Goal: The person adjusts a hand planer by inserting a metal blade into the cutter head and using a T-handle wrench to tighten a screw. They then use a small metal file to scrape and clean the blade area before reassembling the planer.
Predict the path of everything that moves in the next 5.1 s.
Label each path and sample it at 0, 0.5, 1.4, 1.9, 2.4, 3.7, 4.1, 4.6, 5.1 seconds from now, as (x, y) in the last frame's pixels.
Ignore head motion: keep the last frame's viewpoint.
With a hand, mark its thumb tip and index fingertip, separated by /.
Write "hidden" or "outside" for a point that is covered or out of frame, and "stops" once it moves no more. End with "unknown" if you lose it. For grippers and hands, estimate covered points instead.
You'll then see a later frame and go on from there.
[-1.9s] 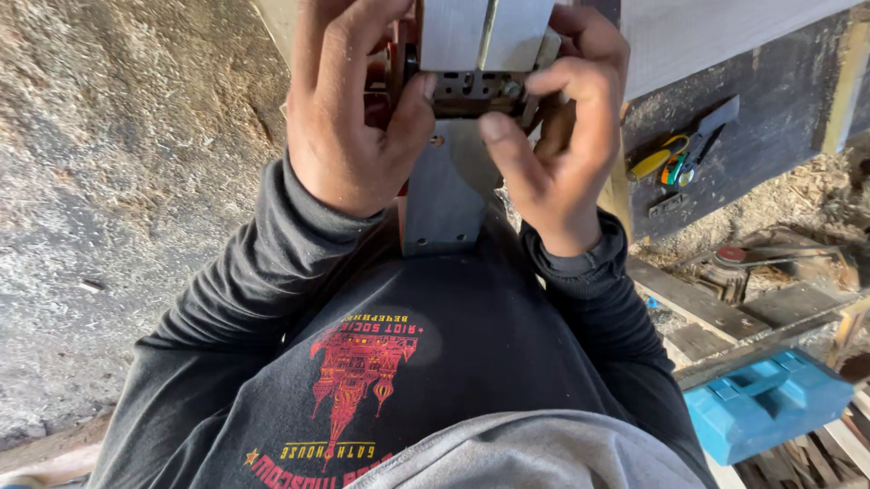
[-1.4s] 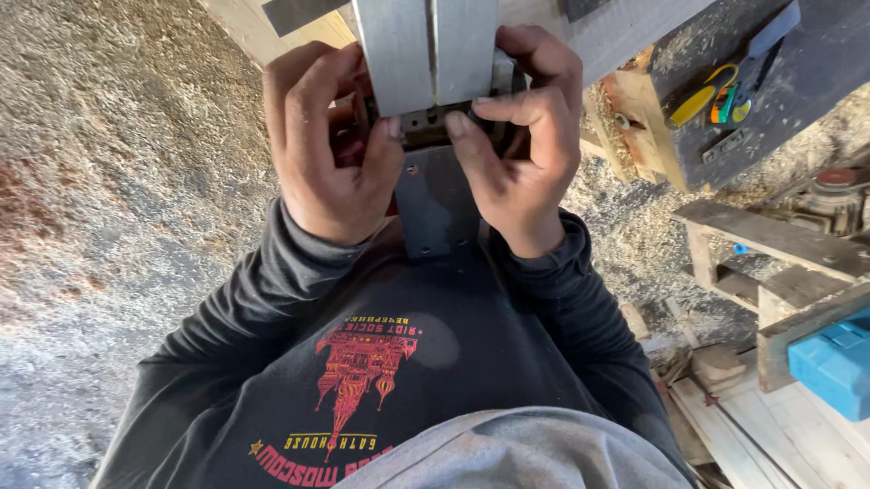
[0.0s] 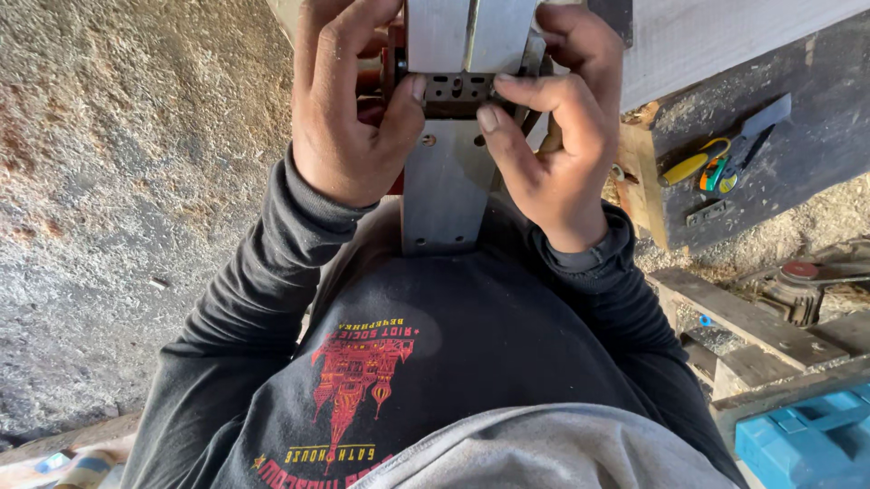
small metal blade bolt: hidden hidden hidden hidden hidden hidden hidden (560, 145) (533, 123)
left hand: (402, 73)/(382, 7) (403, 76)/(385, 3) (404, 76)/(384, 2) (405, 76)/(384, 6) (405, 77)/(383, 6) (402, 72)/(384, 8) (402, 79)/(382, 25) (399, 85)/(374, 27) (416, 85)/(387, 19)
right hand: (489, 109)/(510, 91) (505, 120)/(522, 86) (488, 130)/(517, 92) (483, 139)/(519, 95) (484, 136)/(518, 88) (499, 85)/(496, 79) (559, 446)/(571, 457) (552, 127)/(555, 107) (545, 121)/(561, 106)

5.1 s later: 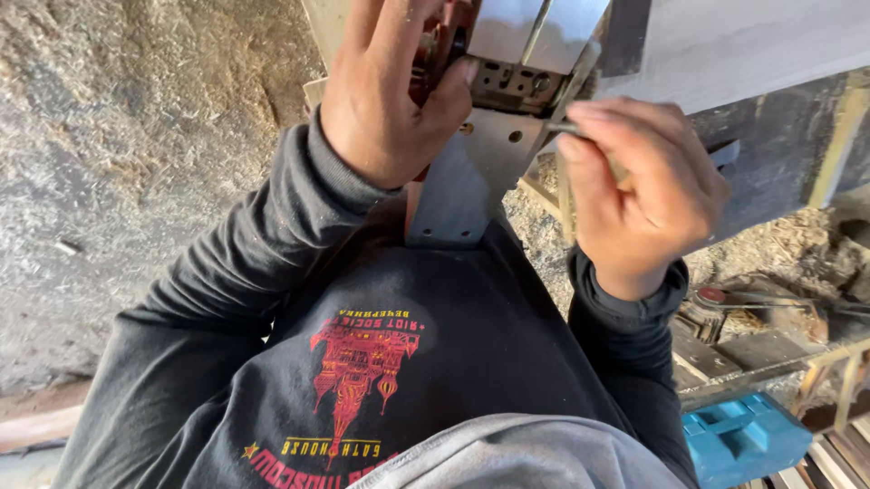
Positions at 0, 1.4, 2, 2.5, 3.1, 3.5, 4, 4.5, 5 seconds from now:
red electric hand planer with silver sole: (498, 103) (496, 86) (488, 79) (490, 81) (493, 80) (493, 81) (452, 60) (449, 54) (447, 53)
small metal blade bolt: (561, 128) hidden hidden (488, 69) (493, 66) (494, 64) (495, 61) hidden hidden
left hand: (448, 69)/outside (454, 64)/outside (447, 58)/outside (454, 57)/outside (457, 52)/outside (454, 49)/outside (429, 33)/outside (428, 33)/outside (421, 35)/outside
right hand: (570, 128)/(594, 115) (513, 96)/(514, 77) (482, 89)/(525, 68) (501, 91)/(528, 73) (503, 96)/(533, 77) (493, 83)/(528, 56) (476, 104)/(531, 88) (471, 93)/(510, 83) (472, 87)/(519, 87)

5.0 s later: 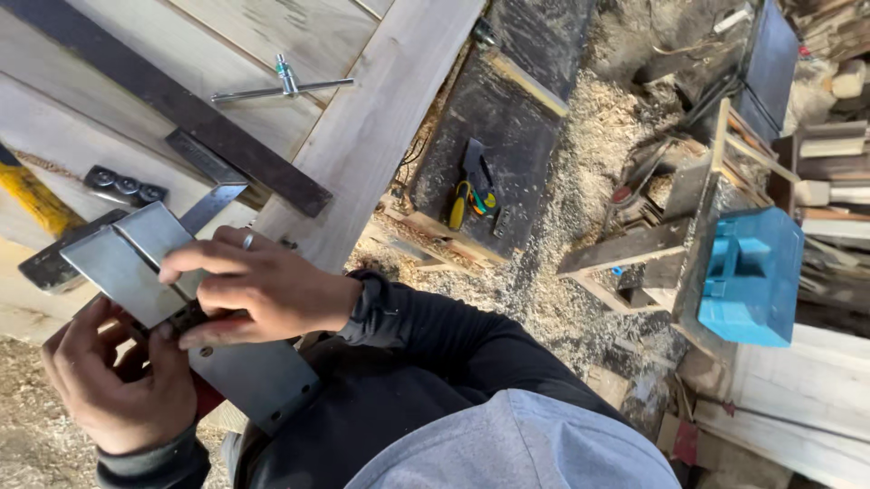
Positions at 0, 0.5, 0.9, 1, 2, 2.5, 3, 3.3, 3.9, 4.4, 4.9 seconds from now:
red electric hand planer with silver sole: (188, 323) (189, 320) (189, 318) (189, 320) (190, 323) (192, 322) (219, 318) (229, 316) (219, 317) (221, 320) (216, 314)
left hand: (161, 332)/(107, 309) (164, 325)/(109, 306) (164, 326)/(111, 304) (165, 323)/(110, 302) (166, 323)/(113, 300) (169, 325)/(110, 305) (192, 314)/(133, 304) (206, 313)/(148, 300) (194, 324)/(122, 300) (186, 328)/(120, 295) (179, 319)/(121, 290)
right hand: (194, 339)/(219, 312) (197, 329)/(210, 307) (191, 334)/(217, 306) (193, 335)/(210, 308) (198, 329)/(197, 308) (205, 333)/(218, 310) (230, 296)/(211, 296) (230, 298)/(230, 287) (225, 314)/(225, 296) (226, 316)/(212, 302) (214, 318)/(225, 298)

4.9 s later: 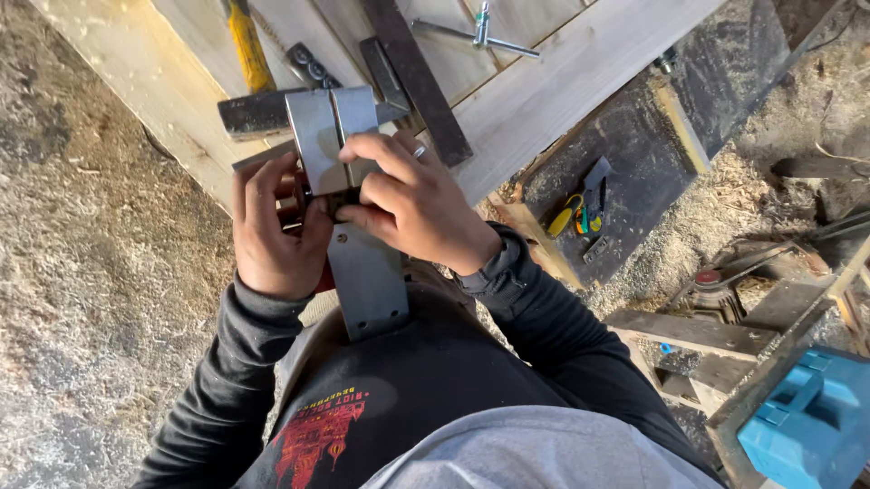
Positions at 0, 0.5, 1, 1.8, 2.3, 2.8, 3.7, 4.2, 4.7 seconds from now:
red electric hand planer with silver sole: (348, 212) (344, 210) (340, 211) (329, 210) (317, 207) (315, 208) (312, 201) (342, 212) (357, 215)
small metal blade bolt: (414, 178) (414, 178) (414, 178) (414, 178) (414, 178) (414, 178) (414, 178) (414, 178) (438, 191)
left hand: (317, 203)/(290, 156) (313, 203)/(284, 154) (312, 203)/(282, 155) (305, 201)/(278, 158) (292, 213)/(273, 169) (289, 210)/(269, 172) (284, 206)/(265, 169) (297, 210)/(276, 165) (303, 218)/(287, 175)
right hand: (352, 214)/(371, 201) (352, 212)/(354, 195) (344, 213)/(359, 197) (347, 211)/(352, 198) (330, 199)/(335, 193) (330, 204)/(324, 192) (332, 207)/(336, 195) (465, 139)/(467, 131) (435, 174)/(435, 166)

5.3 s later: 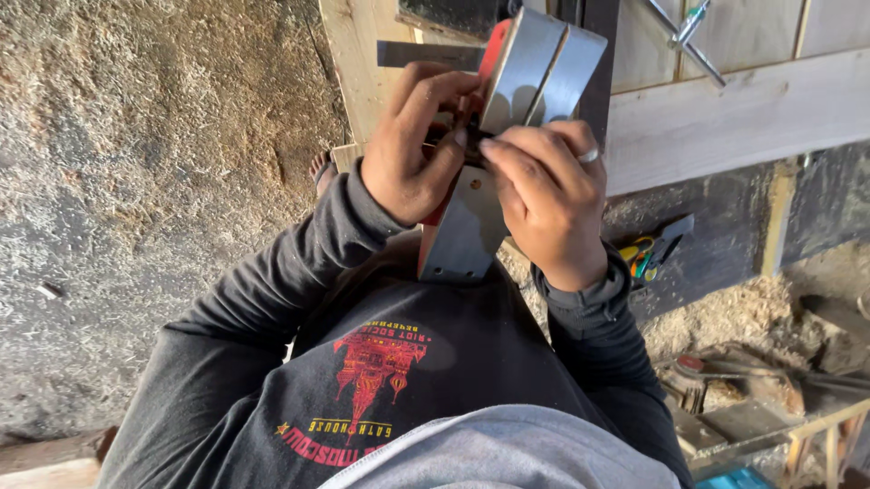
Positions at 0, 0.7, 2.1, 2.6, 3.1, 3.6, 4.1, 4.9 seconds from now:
left hand: (452, 134)/(475, 76) (454, 130)/(473, 65) (461, 112)/(468, 38) (453, 118)/(462, 46) (453, 120)/(464, 49) (465, 108)/(469, 38) (471, 100)/(470, 32) (476, 100)/(476, 29)
right hand: (500, 157)/(490, 144) (491, 148)/(496, 133) (460, 148)/(495, 130) (463, 133)/(488, 135) (472, 145)/(490, 129) (476, 130)/(503, 132) (470, 130)/(494, 126) (477, 124)/(502, 122)

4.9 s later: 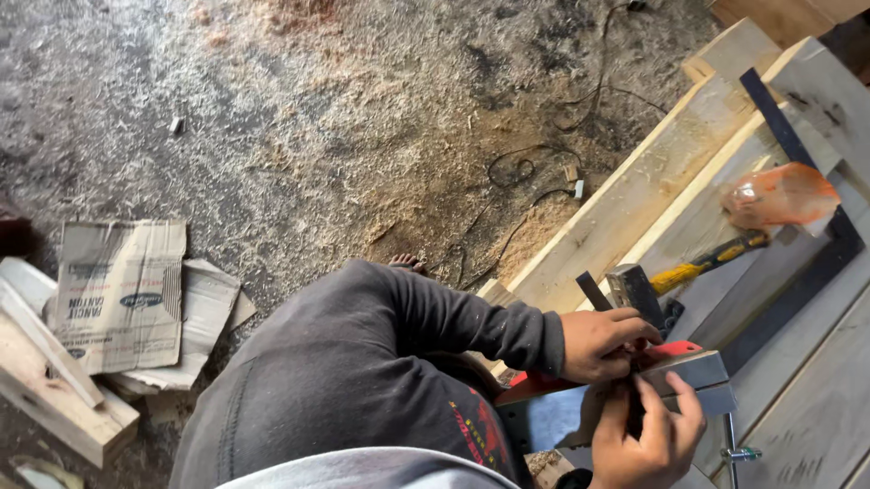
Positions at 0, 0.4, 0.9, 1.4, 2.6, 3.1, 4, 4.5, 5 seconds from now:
red electric hand planer with silver sole: (612, 399) (613, 399) (613, 399) (611, 402) (613, 395) (617, 396) (609, 380) stops
left hand: (630, 365)/(663, 341) (633, 367)/(667, 339) (632, 369)/(668, 341) (633, 369)/(669, 343) (604, 355)/(644, 343) (602, 373)/(659, 350) (596, 347)/(631, 325) (619, 348)/(625, 319) (624, 353)/(625, 319)
right hand: (625, 376)/(639, 389) (625, 378)/(639, 390) (626, 382)/(638, 386) (625, 380)/(639, 392) (626, 381)/(650, 380) (631, 398)/(644, 394) (600, 379)/(624, 384) (596, 370)/(627, 387) (606, 378)/(627, 382)

